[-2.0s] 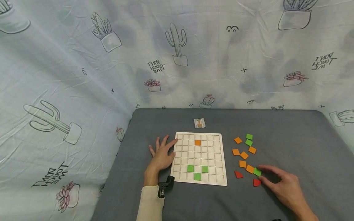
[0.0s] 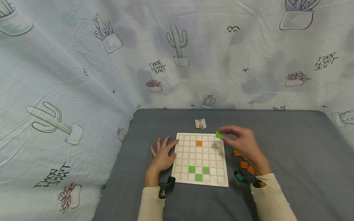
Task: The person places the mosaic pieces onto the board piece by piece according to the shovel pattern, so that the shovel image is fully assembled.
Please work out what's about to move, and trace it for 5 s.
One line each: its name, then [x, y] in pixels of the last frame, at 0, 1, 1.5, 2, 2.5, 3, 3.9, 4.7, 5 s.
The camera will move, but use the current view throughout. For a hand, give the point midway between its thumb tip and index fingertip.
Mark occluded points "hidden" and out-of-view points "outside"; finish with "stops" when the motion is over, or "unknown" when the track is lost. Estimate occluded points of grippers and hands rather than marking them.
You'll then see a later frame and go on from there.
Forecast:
green square mosaic tile: [220, 134] [196, 137] [193, 137] stops
right hand: [220, 135] [194, 136] [191, 137] [193, 137] [212, 141] [248, 151] [289, 161] [273, 148] [266, 144]

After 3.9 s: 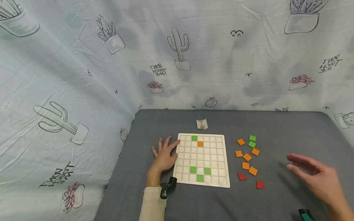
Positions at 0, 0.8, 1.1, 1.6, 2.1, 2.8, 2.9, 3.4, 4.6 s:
green square mosaic tile: [252, 138] [252, 138] [252, 138] [252, 138] [252, 138] [253, 138] [254, 139] [257, 144] [222, 135]
right hand: [289, 160] [273, 147] [267, 143] [260, 140] [255, 139] [255, 138] [257, 139] [259, 145] [223, 136]

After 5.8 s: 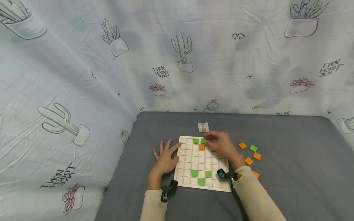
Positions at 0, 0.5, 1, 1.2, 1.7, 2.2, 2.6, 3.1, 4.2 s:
right hand: [203, 141] [201, 142] [200, 142] [200, 141] [200, 141] [213, 144] [237, 151] [271, 155] [262, 150]

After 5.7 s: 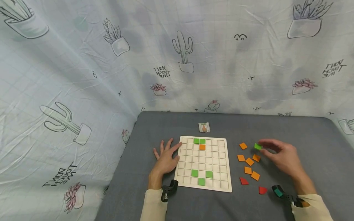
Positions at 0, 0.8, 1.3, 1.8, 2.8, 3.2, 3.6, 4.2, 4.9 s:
green square mosaic tile: [258, 147] [243, 140] [230, 136] [218, 138] [209, 142] stops
right hand: [260, 148] [244, 141] [231, 136] [218, 139] [208, 142] [208, 142] [215, 143] [247, 155] [271, 164]

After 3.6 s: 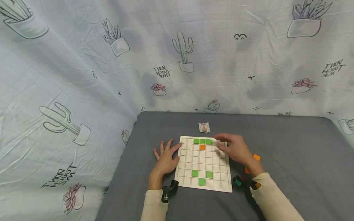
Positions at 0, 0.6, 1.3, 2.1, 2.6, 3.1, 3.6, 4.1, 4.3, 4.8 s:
orange square mosaic tile: [257, 158] [257, 158] [257, 158] [257, 158] [257, 158] [256, 158] [257, 158] [259, 157] [257, 155] [240, 149]
right hand: [215, 143] [246, 154] [271, 164] [267, 161] [259, 159] [258, 159] [258, 159] [261, 158] [258, 157] [241, 150]

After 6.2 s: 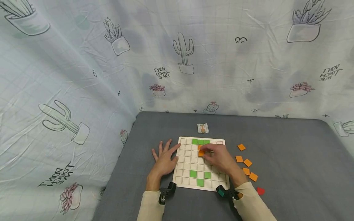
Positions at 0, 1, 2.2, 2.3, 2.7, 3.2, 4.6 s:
orange square mosaic tile: [253, 177] [253, 177] [253, 177] [253, 177] [253, 177] [254, 176] [253, 168]
right hand: [200, 154] [203, 155] [257, 173] [259, 174] [259, 177] [256, 178] [254, 170]

